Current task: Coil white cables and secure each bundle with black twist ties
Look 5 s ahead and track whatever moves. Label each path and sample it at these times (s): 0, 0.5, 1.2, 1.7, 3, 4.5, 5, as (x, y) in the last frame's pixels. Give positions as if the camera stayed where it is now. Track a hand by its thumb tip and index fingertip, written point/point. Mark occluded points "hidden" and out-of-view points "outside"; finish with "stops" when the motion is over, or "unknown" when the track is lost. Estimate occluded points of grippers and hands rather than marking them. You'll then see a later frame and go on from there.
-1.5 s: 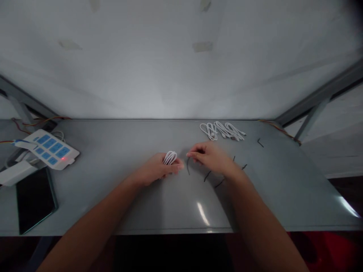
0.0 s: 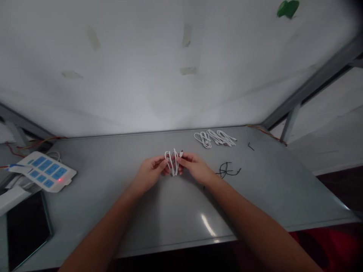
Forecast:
white cable: (173, 162) (172, 165) (160, 152) (167, 159) (169, 149) (167, 160) (170, 162)
left hand: (171, 160)/(174, 162) (169, 160)/(165, 163) (72, 153)/(66, 155) (80, 146)/(81, 148) (145, 161)/(142, 163) (127, 145)/(128, 141) (168, 163)/(169, 161)
right hand: (175, 158)/(173, 163) (174, 158)/(173, 163) (257, 125)/(247, 129) (299, 128)/(273, 128) (198, 149)/(200, 150) (220, 131)/(214, 138) (177, 162)/(171, 162)

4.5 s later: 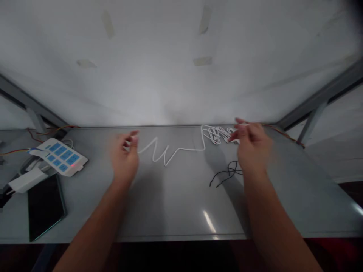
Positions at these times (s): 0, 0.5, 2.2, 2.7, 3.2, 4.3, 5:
white cable: (175, 153) (178, 155) (179, 146) (177, 149) (179, 154) (174, 156) (179, 158)
left hand: (137, 136)/(137, 132) (175, 156)/(176, 154) unknown
right hand: (233, 127)/(226, 134) (184, 156)/(179, 155) (244, 124)/(241, 129) (231, 126)/(228, 132) (225, 127)/(221, 133) (189, 158)/(190, 149) (183, 158)/(178, 150)

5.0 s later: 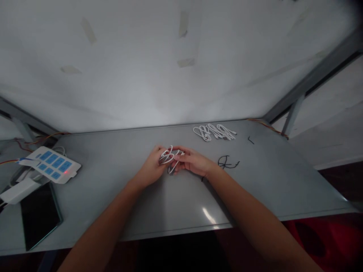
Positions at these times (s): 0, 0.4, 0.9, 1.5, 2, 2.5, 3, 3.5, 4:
white cable: (171, 158) (169, 157) (170, 148) (169, 149) (169, 149) (169, 147) (166, 147) (170, 150) (167, 148)
left hand: (173, 159)/(172, 161) (174, 158)/(170, 158) (164, 142)/(169, 141) (161, 146)/(163, 141) (159, 142)/(161, 141) (162, 144)/(163, 146) (160, 141)/(164, 146) (165, 144)/(167, 149) (162, 141)/(164, 146)
right hand: (174, 157)/(170, 150) (174, 150)/(172, 153) (174, 136)/(173, 144) (172, 142)/(171, 140) (173, 142)/(174, 143) (175, 141)/(174, 141) (170, 143)/(170, 142) (175, 140)/(173, 142) (219, 168)/(216, 166)

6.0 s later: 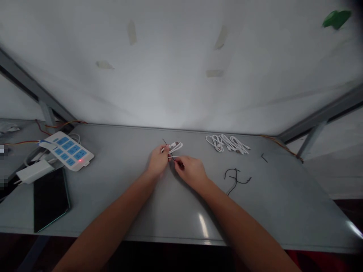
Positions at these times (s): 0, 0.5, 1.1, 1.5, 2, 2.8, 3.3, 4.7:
white cable: (174, 150) (179, 155) (182, 152) (184, 154) (178, 156) (176, 156) (174, 157) (182, 153)
black twist tie: (167, 147) (181, 150) (189, 152) (191, 152) (185, 152) (182, 153) (179, 156) (186, 154)
left hand: (169, 146)/(171, 148) (176, 152)/(179, 150) (187, 157)/(185, 150) (187, 153)/(185, 150) (181, 145)/(183, 153) (182, 151)/(182, 151) (180, 151)/(182, 153) (175, 150)/(182, 149)
right hand: (176, 162)/(175, 163) (182, 154)/(181, 156) (188, 148)/(191, 149) (188, 148)/(192, 150) (185, 151)/(188, 152) (186, 153)/(183, 153) (181, 157)/(177, 159) (185, 154)/(188, 157)

